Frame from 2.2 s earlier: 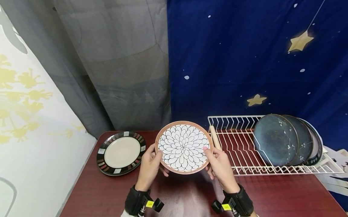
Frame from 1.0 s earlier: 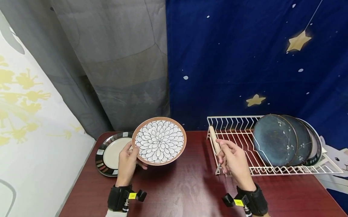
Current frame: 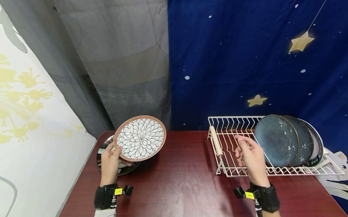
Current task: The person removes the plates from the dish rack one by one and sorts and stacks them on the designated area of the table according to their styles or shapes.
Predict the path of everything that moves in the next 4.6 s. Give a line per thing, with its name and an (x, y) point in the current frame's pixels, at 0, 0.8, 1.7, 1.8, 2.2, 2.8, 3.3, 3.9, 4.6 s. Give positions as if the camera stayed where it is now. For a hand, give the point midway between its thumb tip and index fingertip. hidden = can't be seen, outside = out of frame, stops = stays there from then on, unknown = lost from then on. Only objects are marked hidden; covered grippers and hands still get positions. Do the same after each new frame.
white petal-patterned plate with brown rim: (140, 139) (129, 141) (125, 147) (125, 147) (125, 147) (123, 147) stops
left hand: (122, 142) (113, 147) (109, 151) (109, 151) (110, 152) (107, 153) (104, 152) (101, 151) (137, 143)
right hand: (240, 138) (259, 136) (296, 139) (297, 140) (295, 142) (299, 144) (300, 146) (300, 148) (295, 152)

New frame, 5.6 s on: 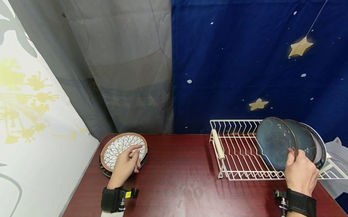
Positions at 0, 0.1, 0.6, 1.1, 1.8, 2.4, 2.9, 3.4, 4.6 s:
blue plate with white blossoms: (277, 143) (278, 143) (282, 139) (279, 138) (268, 137) (249, 135) (238, 135) (225, 136) (196, 147)
left hand: (144, 148) (144, 148) (145, 149) (149, 149) (150, 150) (153, 150) (157, 150) (160, 145) (171, 147)
right hand: (297, 152) (297, 151) (303, 150) (301, 151) (287, 145) (270, 144) (260, 145) (248, 144) (219, 151)

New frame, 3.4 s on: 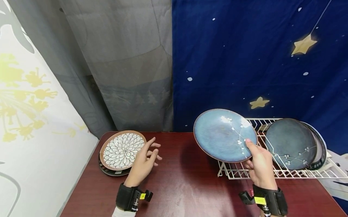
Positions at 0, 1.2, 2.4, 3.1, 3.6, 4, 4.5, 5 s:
blue plate with white blossoms: (225, 136) (195, 146) (183, 152) (182, 157) stops
left hand: (159, 144) (170, 146) (165, 152) (166, 158) (166, 159) (164, 157) (163, 148) (165, 150)
right hand: (249, 143) (218, 150) (203, 155) (202, 156) (202, 156) (203, 156) (203, 156) (255, 144)

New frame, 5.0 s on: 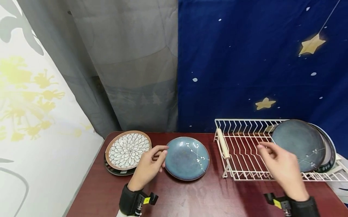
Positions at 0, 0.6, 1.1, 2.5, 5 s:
blue plate with white blossoms: (298, 145) (298, 146) (298, 146) (313, 146) hidden
right hand: (262, 146) (326, 149) (322, 160) (344, 151) unknown

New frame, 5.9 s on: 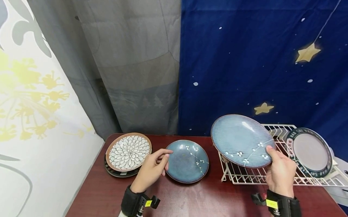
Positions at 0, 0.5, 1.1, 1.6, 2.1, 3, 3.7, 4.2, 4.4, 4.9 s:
blue plate with white blossoms: (244, 141) (228, 140) (210, 145) (199, 148) (192, 151) (187, 157) (185, 160) stops
left hand: (174, 154) (177, 154) (177, 151) (174, 148) (174, 152) (170, 156) (167, 157) stops
right hand: (268, 145) (252, 144) (234, 146) (224, 149) (217, 151) (211, 155) (208, 160) stops

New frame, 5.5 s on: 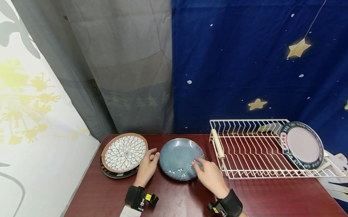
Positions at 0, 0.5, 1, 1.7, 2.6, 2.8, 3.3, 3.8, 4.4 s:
white plate with teal lettered rim: (302, 145) (302, 145) (302, 145) (301, 146) (303, 145) (305, 143) (299, 138) (291, 136) (281, 135)
left hand: (161, 151) (165, 150) (168, 151) (168, 151) (170, 153) stops
right hand: (196, 160) (224, 149) (270, 136) (318, 141) (318, 148) (326, 147) (321, 145) (313, 147) (302, 148)

